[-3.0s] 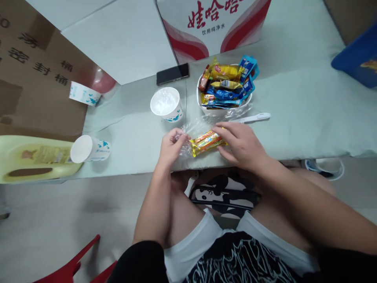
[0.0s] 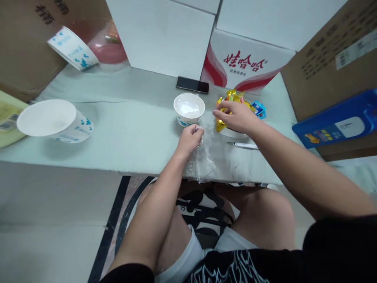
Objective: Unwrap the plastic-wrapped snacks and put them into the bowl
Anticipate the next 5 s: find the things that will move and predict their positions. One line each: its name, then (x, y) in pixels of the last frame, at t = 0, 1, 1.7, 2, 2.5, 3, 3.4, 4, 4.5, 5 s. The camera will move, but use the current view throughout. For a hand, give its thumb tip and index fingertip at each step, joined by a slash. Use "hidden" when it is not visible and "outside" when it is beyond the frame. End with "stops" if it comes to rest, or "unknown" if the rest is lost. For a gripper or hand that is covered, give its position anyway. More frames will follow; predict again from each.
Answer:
yellow snack bars: (224, 112) (226, 104) (228, 107) stops
clear plastic wrap sheet: (206, 156) (208, 150) (213, 162) (222, 157) (232, 155) (228, 153) (231, 152) (257, 159) (246, 167) (235, 171)
left hand: (202, 130)/(202, 134) (207, 131)/(206, 136) (225, 147)/(216, 146) (217, 136)/(208, 134) (219, 136)/(206, 129) (205, 129)/(194, 128) (205, 140)/(195, 134) (225, 158)/(203, 130) (213, 177)/(198, 171) (205, 178)/(191, 179)
right hand: (216, 115)/(217, 115) (224, 114)/(229, 109) (226, 151)/(232, 131) (247, 149)/(249, 148) (259, 160)/(257, 144) (257, 155)/(257, 142) (265, 145)/(265, 141) (294, 174)/(288, 158) (280, 171)/(273, 161) (259, 164)/(257, 167)

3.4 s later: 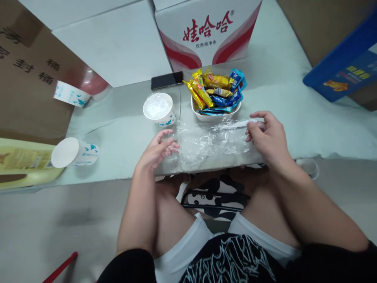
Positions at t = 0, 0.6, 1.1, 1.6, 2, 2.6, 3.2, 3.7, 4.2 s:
clear plastic wrap sheet: (209, 141) (212, 149) (214, 157) (212, 161) (208, 156) (207, 174) (205, 189) (208, 168) (211, 168)
left hand: (176, 137)/(172, 133) (169, 158)/(150, 135) (180, 175)/(169, 171) (178, 176)/(169, 178) (173, 168)/(169, 172) (190, 180)/(181, 181) (183, 173)/(172, 149) (197, 169)/(191, 157) (194, 148)/(193, 156)
right hand: (246, 123)/(248, 117) (263, 155)/(261, 136) (252, 154)/(248, 143) (242, 147)/(242, 150) (239, 143)/(243, 126) (235, 174)/(226, 147) (206, 190)/(208, 189) (221, 163)/(210, 153) (232, 165)/(215, 169)

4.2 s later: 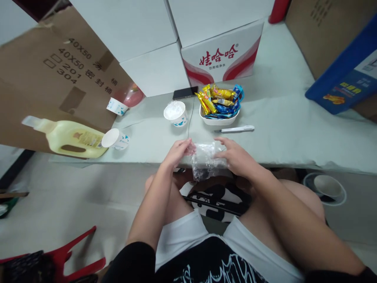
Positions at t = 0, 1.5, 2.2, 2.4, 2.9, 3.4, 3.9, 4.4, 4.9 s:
clear plastic wrap sheet: (206, 158) (210, 136) (205, 139) (214, 133) (204, 139) (170, 103) hidden hidden hidden
white bowl of snacks: (220, 108) (220, 108) (220, 108) (220, 108) (220, 108) (220, 108) (221, 104) (221, 104) (249, 100)
paper cup stuffed with plastic wrap: (176, 114) (176, 114) (176, 114) (176, 114) (176, 114) (176, 114) (178, 112) (180, 108) (199, 99)
left hand: (193, 139)/(193, 148) (203, 137)/(201, 137) (196, 138)/(192, 129) (195, 135)/(191, 135) (205, 136)/(205, 136) (170, 110)/(170, 106) (183, 114)/(181, 118) (184, 118)/(184, 116) (200, 107)/(200, 103)
right hand: (226, 159)/(210, 160) (218, 138)/(218, 133) (214, 140)/(218, 131) (218, 138)/(217, 136) (205, 139)/(199, 134) (207, 128)/(204, 127) (225, 122)/(221, 119) (223, 119)/(220, 117) (253, 113)/(252, 111)

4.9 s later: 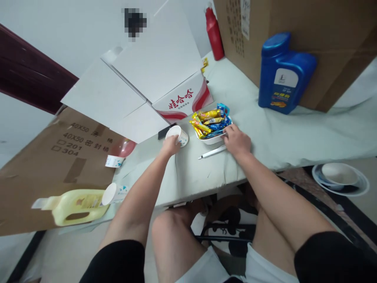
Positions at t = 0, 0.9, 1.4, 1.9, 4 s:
white bowl of snacks: (214, 127) (220, 110) (219, 83) (192, 86) (192, 86)
pink translucent bowl: (124, 147) (124, 147) (124, 147) (124, 147) (121, 160)
left hand: (179, 143)/(180, 139) (192, 153)/(193, 150) (188, 149)/(188, 146) (185, 151)/(186, 148) unknown
right hand: (223, 136)/(222, 133) (221, 130)/(223, 120) (224, 101)/(226, 95) (197, 136)/(189, 129) (121, 168)/(118, 166)

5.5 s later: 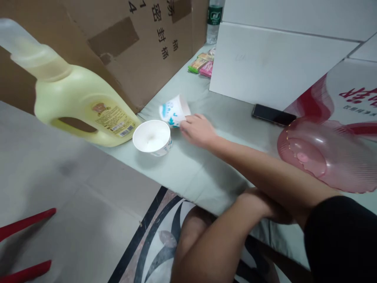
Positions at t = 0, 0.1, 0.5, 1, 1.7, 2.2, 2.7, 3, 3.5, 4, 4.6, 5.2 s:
empty paper cup with blue print: (174, 111) (195, 115) (260, 131) (263, 132) stops
green-edged cracker pack in plastic wrap: (197, 65) (197, 65) (197, 65) (197, 65) (197, 65) (197, 65) (197, 65) (197, 65) (197, 65) (197, 65) (197, 65) (171, 97)
green and yellow cracker pack: (205, 57) (205, 57) (205, 57) (205, 57) (205, 57) (205, 57) (205, 57) (205, 57) (197, 56) (188, 54) (178, 70) (175, 86)
pink snack pack: (207, 69) (207, 69) (207, 69) (207, 69) (207, 69) (207, 69) (207, 69) (207, 69) (207, 69) (207, 69) (198, 89) (207, 103)
white and brown wrapped snack: (215, 52) (215, 52) (215, 52) (215, 52) (215, 52) (215, 52) (215, 52) (215, 52) (215, 52) (202, 55) (183, 59) (183, 77)
dark red wrapped snack: hidden hidden hidden hidden hidden hidden hidden (223, 54) (223, 54) (213, 53) (206, 63) (201, 81)
right hand: (185, 130)/(182, 131) (204, 129)/(200, 129) (276, 154)/(262, 140) outside unknown

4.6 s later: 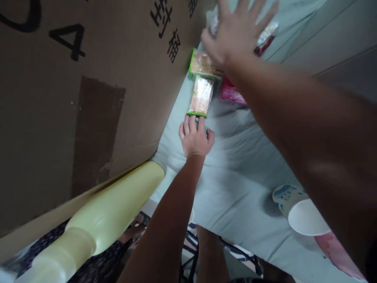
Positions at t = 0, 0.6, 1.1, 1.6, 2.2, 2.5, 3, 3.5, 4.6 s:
empty paper cup with blue print: (302, 211) (302, 211) (302, 211) (315, 213) (326, 229) stops
green-edged cracker pack in plastic wrap: (201, 96) (194, 129) (243, 194) (233, 183) (233, 183) (251, 197) hidden hidden (285, 247)
green and yellow cracker pack: (204, 63) (199, 107) (237, 164) (237, 164) (237, 164) (237, 164) (237, 164) (237, 164) hidden
pink snack pack: (233, 92) (243, 117) (257, 140) (272, 166) (272, 166) (272, 166) hidden hidden hidden
white and brown wrapped snack: (214, 21) (213, 83) (246, 144) stops
dark red wrapped snack: (265, 38) (244, 85) (259, 114) (275, 145) stops
left hand: (208, 131)/(203, 118) (190, 140)/(188, 146) (273, 216)/(268, 223) (312, 222)/(308, 207) (282, 207)/(278, 199) (274, 234)/(269, 229) unknown
right hand: (206, 34)/(232, 1) (210, 93)/(227, 72) (271, 171)/(272, 145) outside outside outside outside outside (255, 240)/(251, 236)

